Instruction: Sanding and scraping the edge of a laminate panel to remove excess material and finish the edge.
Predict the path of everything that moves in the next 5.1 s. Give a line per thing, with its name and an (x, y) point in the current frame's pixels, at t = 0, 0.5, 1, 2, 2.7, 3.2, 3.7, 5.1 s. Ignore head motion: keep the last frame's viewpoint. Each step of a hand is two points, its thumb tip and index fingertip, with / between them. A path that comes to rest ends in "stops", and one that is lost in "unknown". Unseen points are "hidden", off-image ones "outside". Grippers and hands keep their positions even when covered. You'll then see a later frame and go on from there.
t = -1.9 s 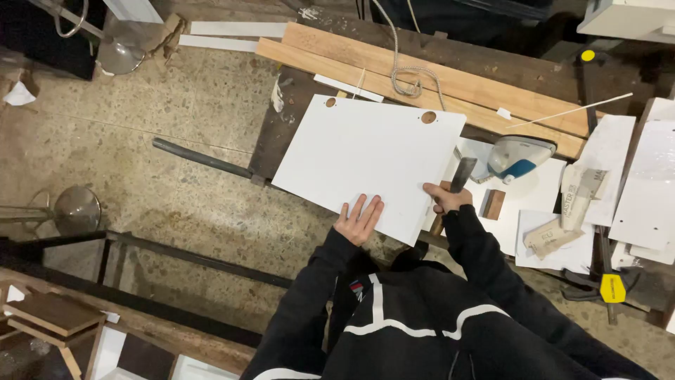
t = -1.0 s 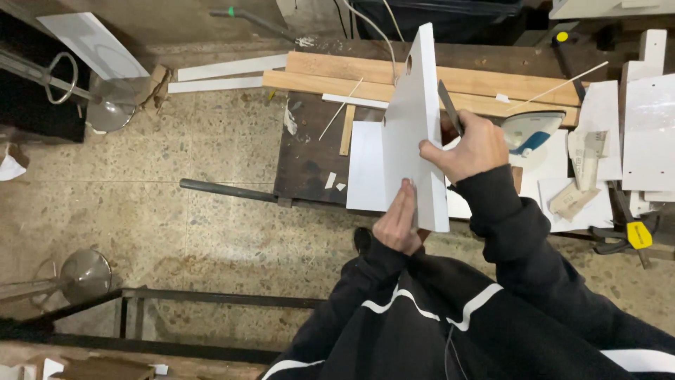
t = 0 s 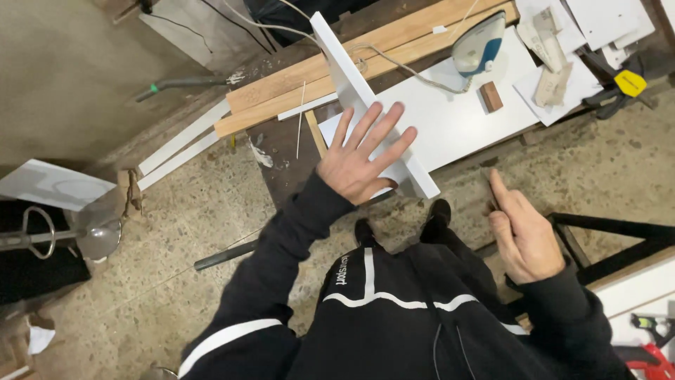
white laminate panel: (369, 111) (361, 103) (359, 100) (354, 102) (355, 102) (355, 102) (356, 103) (348, 103)
putty knife with wooden handle: (496, 192) (459, 219) (460, 208) (466, 198) (463, 199) (460, 202) (458, 196) (441, 201)
left hand: (389, 191)/(412, 131) (388, 154)/(395, 130) (389, 158)/(395, 135) (386, 161)/(393, 136) (387, 159)/(391, 137) (384, 158)/(391, 139) (386, 161)/(392, 140) (384, 171)/(394, 147)
right hand: (493, 215)/(498, 170) (459, 243)/(467, 199) (452, 230)/(456, 190) (465, 218)/(447, 181) (471, 217)/(443, 180) (462, 222)/(442, 184) (470, 215)/(445, 177) (439, 225)/(434, 182)

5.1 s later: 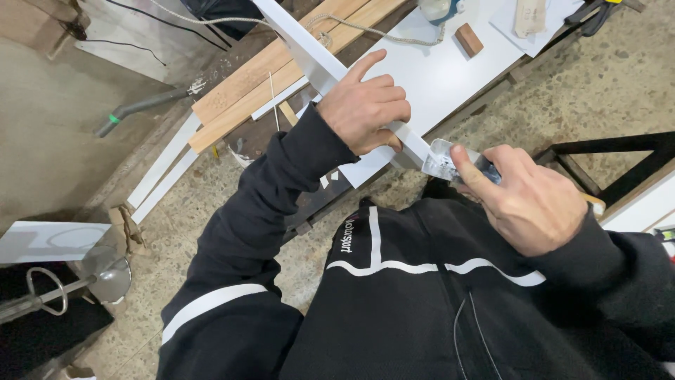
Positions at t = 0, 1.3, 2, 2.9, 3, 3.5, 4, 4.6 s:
white laminate panel: (340, 84) (354, 95) (352, 96) (359, 98) (360, 97) (363, 96) (368, 98) (375, 100)
putty knife with wooden handle: (466, 167) (456, 159) (458, 166) (445, 149) (441, 147) (435, 137) (432, 139) (409, 111)
left hand: (394, 149)/(400, 121) (249, 7)/(283, 4) (257, 3)/(281, 0) (266, 8)/(290, 11) (281, 7)/(290, 12) (294, 10)/(296, 15) (289, 7)/(295, 14) (292, 9)/(299, 7)
right hand: (469, 193)/(455, 148) (453, 188)/(444, 144) (451, 193)/(448, 151) (438, 174)/(435, 136) (436, 173)/(432, 136) (428, 162)/(428, 130) (428, 165)/(427, 129) (406, 137)/(405, 104)

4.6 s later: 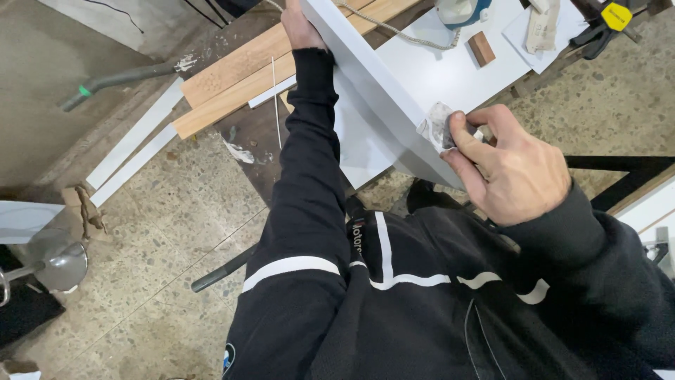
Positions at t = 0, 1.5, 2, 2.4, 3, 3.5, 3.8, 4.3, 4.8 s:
white laminate panel: (384, 103) (386, 111) (392, 118) (395, 124) (399, 126) (402, 129) stops
putty knife with wooden handle: (456, 132) (420, 117) (407, 102) (388, 81) (377, 68) (371, 59) (359, 41) (341, 19) outside
left hand: outside (297, 13)/(332, 29) (299, 15)/(333, 29) (299, 16)/(333, 33) (300, 16)/(331, 35) (297, 17)/(333, 19) (323, 20)/(310, 5) (302, 15)/(342, 24) (304, 26)/(330, 21)
right hand: (450, 159)/(452, 124) (423, 149)/(421, 113) (408, 134)/(408, 102) (389, 113)/(390, 78) (378, 98)/(379, 67) (373, 90)/(372, 57) (361, 73)/(358, 37) (343, 50)/(340, 17) outside

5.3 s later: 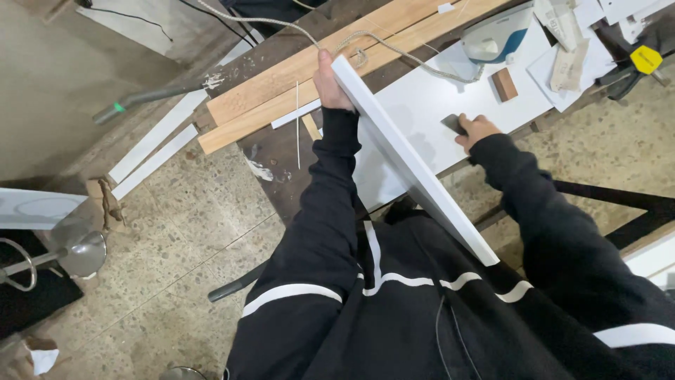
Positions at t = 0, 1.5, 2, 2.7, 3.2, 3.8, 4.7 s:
white laminate panel: (409, 164) (384, 141) (380, 136) (381, 134) (390, 139) (401, 142) (447, 156)
putty knife with wooden handle: (458, 126) (410, 103) stops
left hand: (320, 52)/(350, 65) (321, 36)/(325, 41) (302, 32)/(321, 39) (303, 32)/(327, 40) (307, 33)/(326, 38) (293, 41)/(311, 37) (326, 133)/(323, 130)
right hand: (456, 140)/(460, 116) (529, 272)/(516, 252) (491, 282)/(499, 256) (455, 265)/(472, 231) (492, 273)/(518, 254) (491, 230)/(505, 214) (557, 143)/(577, 130)

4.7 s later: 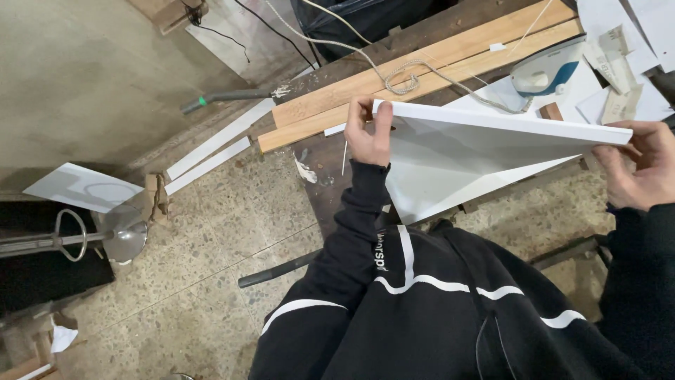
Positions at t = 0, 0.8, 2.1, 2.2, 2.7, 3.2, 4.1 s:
white laminate panel: (490, 142) (499, 135) (517, 118) (507, 122) (499, 125) (522, 110) (565, 87)
small brown wooden block: (551, 113) (551, 113) (551, 113) (551, 113) (551, 113) (566, 126) (618, 205)
long printed sandpaper sheet: (610, 58) (610, 58) (610, 58) (610, 58) (606, 50) (567, 102) (610, 193)
left hand: (386, 104)/(381, 107) (362, 100)/(365, 86) (377, 143)/(364, 151) (370, 148)/(361, 154) (374, 154)/(358, 156) (388, 140)/(370, 140) (402, 131)/(388, 128)
right hand: (599, 144)/(619, 132) (602, 143)/(616, 129) (593, 124)/(609, 120) (594, 125)/(599, 126) (593, 95)/(600, 91) (552, 133)/(570, 118) (635, 218)/(584, 199)

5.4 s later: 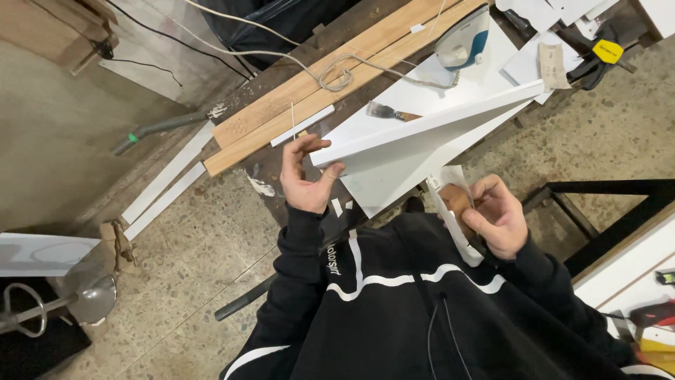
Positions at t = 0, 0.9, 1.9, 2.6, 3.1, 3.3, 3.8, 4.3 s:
small brown wooden block: (457, 204) hidden hidden hidden hidden hidden (469, 181) (470, 180)
long printed sandpaper sheet: (451, 211) (452, 206) (459, 171) (469, 175) (499, 179) (498, 177) (509, 194) (501, 200)
left hand: (345, 163)/(313, 137) (327, 169)/(292, 151) (446, 182)/(434, 144) (456, 189)/(461, 155) (489, 222)/(489, 182) (494, 220)/(482, 177) (473, 215)/(464, 162) (460, 213)/(457, 164)
right hand: (465, 215)/(473, 198) (451, 202)/(457, 183) (451, 182)/(458, 163) (483, 192)/(485, 162) (507, 198)/(512, 185) (511, 206)/(514, 190) (487, 234)/(490, 211) (475, 212)/(490, 181)

